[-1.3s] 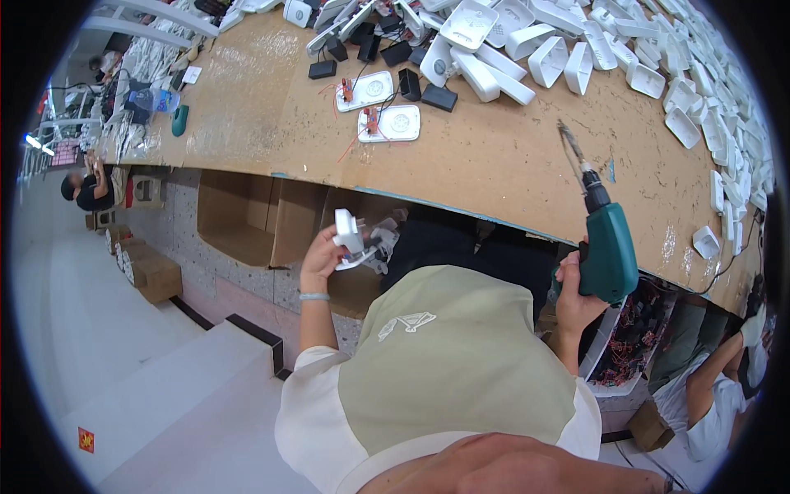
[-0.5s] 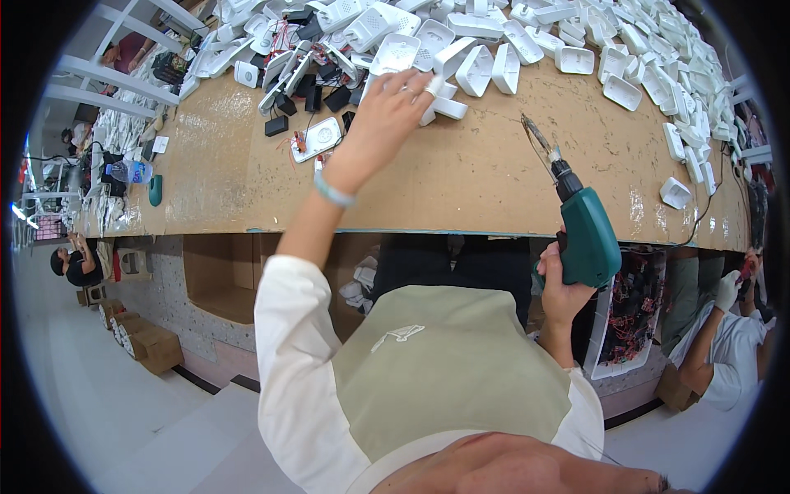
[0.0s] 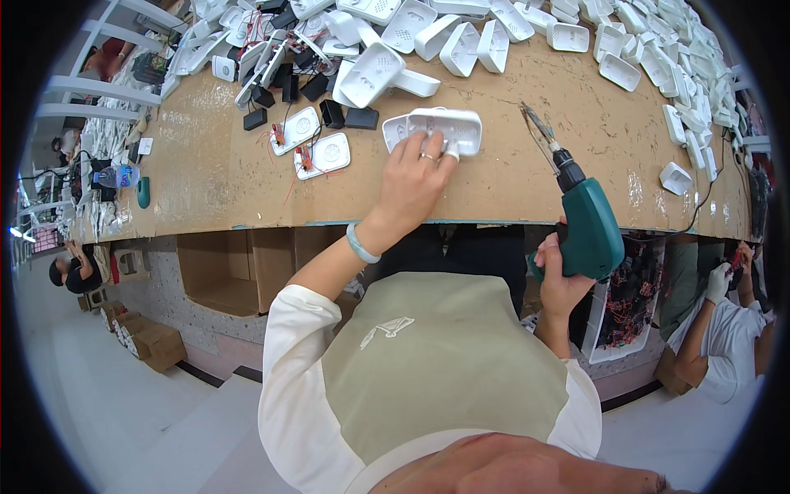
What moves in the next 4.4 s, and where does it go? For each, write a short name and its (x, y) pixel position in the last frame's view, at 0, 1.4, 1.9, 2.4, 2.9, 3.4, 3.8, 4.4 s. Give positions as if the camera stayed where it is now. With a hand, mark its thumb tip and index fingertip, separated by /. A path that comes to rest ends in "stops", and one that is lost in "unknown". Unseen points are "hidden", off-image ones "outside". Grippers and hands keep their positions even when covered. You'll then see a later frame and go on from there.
green soldering gun: (589, 222) (558, 221) (504, 222) (493, 217) (491, 219) (498, 221) (520, 234) (521, 233)
white plastic shell: (446, 130) (425, 155) stops
white wired cover plate with black adapter: (322, 156) (331, 167) (378, 183) (383, 175) stops
left hand: (442, 164)/(443, 154) (323, 184)/(326, 172) (400, 185)/(396, 177) (402, 182)/(395, 179) (399, 183)/(395, 178) (397, 184)/(396, 179) (400, 189)/(395, 181) (409, 204)/(411, 191)
right hand: (549, 237)/(564, 215) (522, 241)/(529, 228) (494, 250)/(496, 239) (487, 243)/(489, 231) (488, 244)/(490, 230) (491, 248)/(494, 231) (502, 259)/(505, 247) (501, 258)/(505, 248)

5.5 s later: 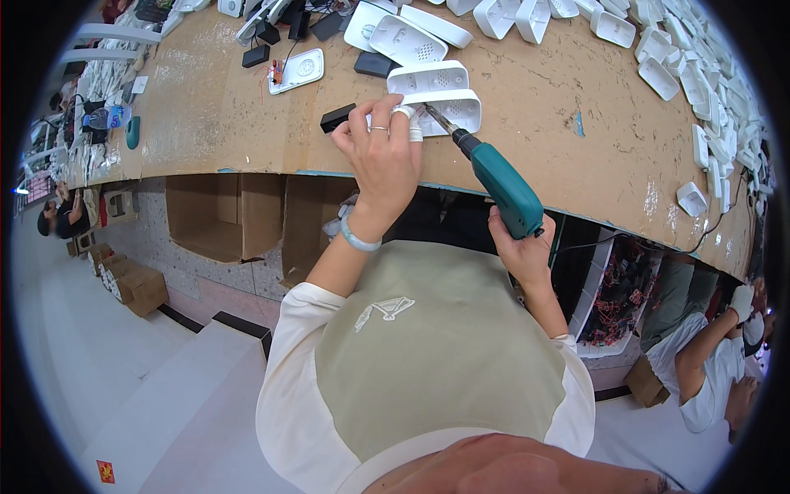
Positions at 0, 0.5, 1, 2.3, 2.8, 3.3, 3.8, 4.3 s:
green soldering gun: (504, 186) (502, 187) (501, 187) (555, 202) (566, 186) (563, 195) (544, 193) (494, 168)
white plastic shell: (442, 114) (443, 115) (443, 114) (342, 216) hidden hidden hidden hidden
white wired cover plate with black adapter: (296, 70) (296, 70) (296, 70) (296, 70) (296, 70) (300, 67) (354, 109) (347, 114)
left hand: (410, 125)/(405, 117) (411, 126)/(406, 117) (411, 126)/(406, 117) (339, 235)/(340, 236) (276, 116)/(259, 111) (280, 49)/(278, 47) (378, 138)/(392, 118) (402, 116)/(395, 110)
right hand: (492, 214)/(499, 199) (492, 215)/(498, 197) (493, 214)/(500, 195) (519, 226)/(525, 217) (527, 211)/(540, 189) (524, 216)/(537, 194) (509, 215)/(513, 211) (487, 194)/(495, 173)

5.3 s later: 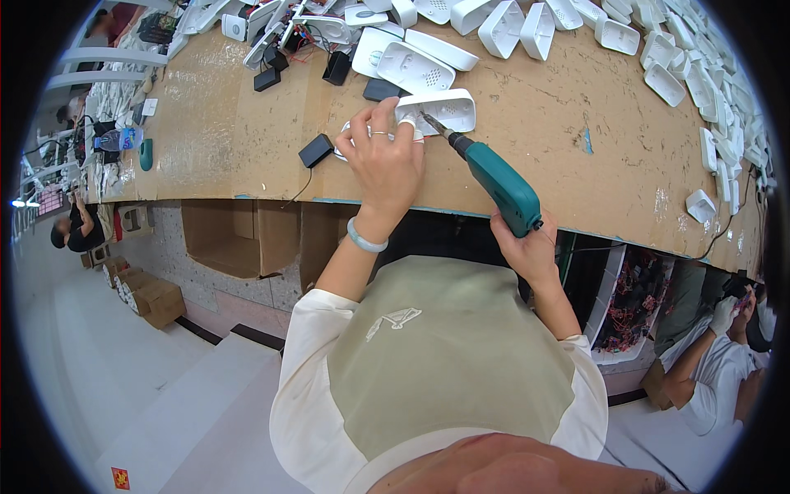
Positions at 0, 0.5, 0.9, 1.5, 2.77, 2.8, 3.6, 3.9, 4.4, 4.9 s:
green soldering gun: (501, 185) (500, 185) (540, 206) (538, 217) (500, 183) (500, 183) (499, 184) (499, 184) (538, 202) (543, 216)
white wired cover plate with black adapter: (354, 140) (353, 141) (353, 141) (370, 151) (349, 144) (349, 145) (348, 146) (347, 146) (348, 147) (375, 150)
left hand: (413, 136)/(406, 137) (414, 135)/(407, 135) (411, 137)/(406, 132) (410, 150)/(403, 126) (408, 132)/(405, 121) (408, 131)/(405, 121) (409, 133)/(405, 120) (409, 132)/(405, 121) (409, 133)/(405, 120) (406, 145)/(398, 124)
right hand: (497, 213)/(502, 194) (497, 213)/(502, 194) (516, 232)/(520, 224) (514, 241)/(519, 233) (498, 211)/(503, 192) (498, 211)/(504, 193) (498, 213)/(503, 193) (499, 212)/(504, 192) (516, 229)/(520, 222) (518, 242)/(519, 237)

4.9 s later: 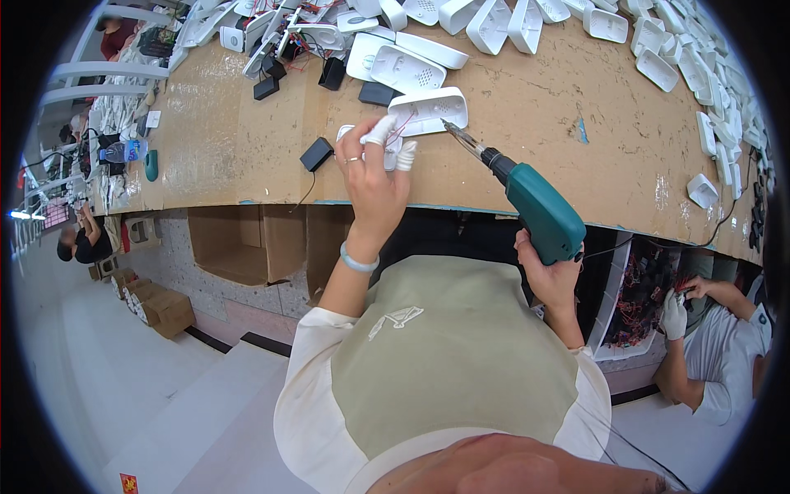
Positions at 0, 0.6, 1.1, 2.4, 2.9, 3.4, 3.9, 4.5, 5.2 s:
green soldering gun: (542, 209) (503, 175) (495, 172) (501, 173) (496, 170) (502, 174) (532, 196) (584, 204) (569, 191)
white plastic shell: (428, 112) (429, 111) (428, 112) (427, 112) (426, 113) (427, 113) (426, 113) (356, 224) hidden
white wired cover plate with black adapter: (368, 147) (348, 148) (348, 148) (348, 147) (348, 148) (348, 148) (347, 148) (308, 220) hidden
left hand: (403, 145)/(393, 124) (411, 128)/(401, 123) (413, 134)/(399, 124) (413, 132)/(399, 121) (412, 132)/(398, 123) (413, 132)/(399, 123) (409, 128)/(399, 123) (344, 227)/(339, 222) (379, 276)/(373, 274)
right hand: (518, 235)/(519, 231) (496, 207)/(501, 186) (491, 202)/(497, 183) (496, 203)/(501, 184) (492, 200)/(497, 185) (495, 205)/(502, 187) (510, 225)/(514, 217) (549, 229)/(556, 213) (539, 218)/(544, 206)

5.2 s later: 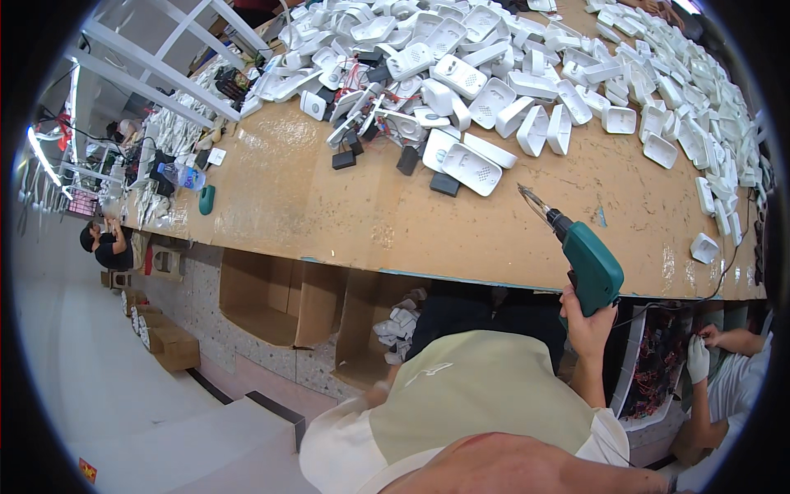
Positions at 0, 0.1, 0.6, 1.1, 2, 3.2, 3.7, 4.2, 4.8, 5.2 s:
green soldering gun: (590, 262) (589, 260) (619, 258) (615, 244) (621, 241) (632, 245) (634, 254) (635, 247) (590, 275) (561, 271)
white plastic shell: (472, 169) (472, 169) (472, 169) (472, 169) (472, 169) (481, 179) (521, 188) (506, 204) stops
white wired cover plate with black adapter: hidden hidden hidden hidden hidden (330, 150) (330, 150) (332, 148) (450, 225) (467, 235)
left hand: (405, 359)/(400, 357) (406, 363)/(400, 361) (457, 485)/(455, 485) outside (328, 334)/(324, 332) (474, 194)/(481, 172) (516, 198)/(514, 192) (339, 154)/(322, 145) (454, 219)/(457, 204) (479, 233)/(476, 226)
right hand: (567, 286)/(570, 277) (563, 284)/(567, 276) (586, 285)/(597, 260) (585, 270)/(593, 244) (594, 267)/(602, 246) (601, 270)/(612, 247) (603, 277)/(616, 256) (604, 272)/(614, 250) (565, 296)/(568, 288) (548, 293)/(555, 280)

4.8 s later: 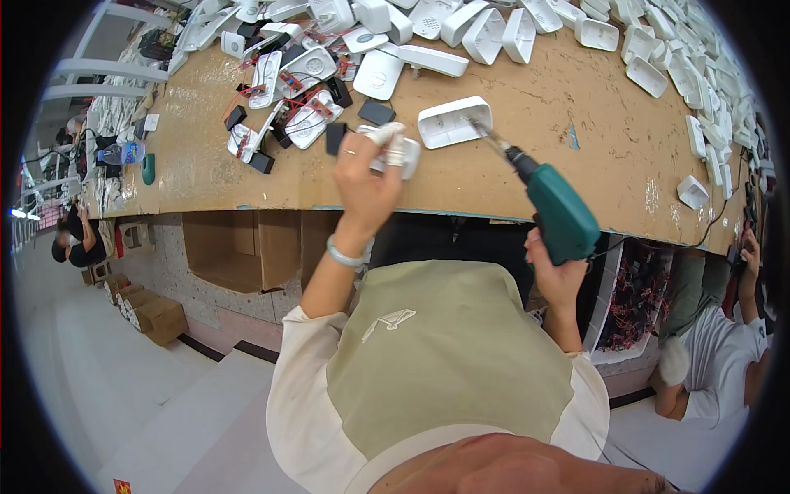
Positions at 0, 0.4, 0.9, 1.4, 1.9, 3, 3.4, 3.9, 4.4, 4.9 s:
green soldering gun: (560, 210) (526, 201) (514, 196) (512, 196) (516, 198) (566, 228) (519, 197) (511, 189) stops
white wired cover plate with black adapter: (388, 151) (412, 160) (413, 160) (414, 160) (414, 160) (419, 165) (430, 168) stops
left hand: (393, 143)/(394, 126) (427, 156)/(422, 149) (426, 151)/(420, 153) (427, 150)/(421, 148) (428, 147)/(420, 148) (438, 166)/(442, 150) (420, 145)/(419, 136) (427, 134)/(423, 127) stops
right hand: (531, 231)/(535, 223) (511, 226)/(518, 211) (506, 222)/(511, 206) (506, 223)/(511, 206) (508, 223)/(513, 205) (535, 249)/(541, 233) (508, 223)/(517, 204) (505, 216)/(511, 193) stops

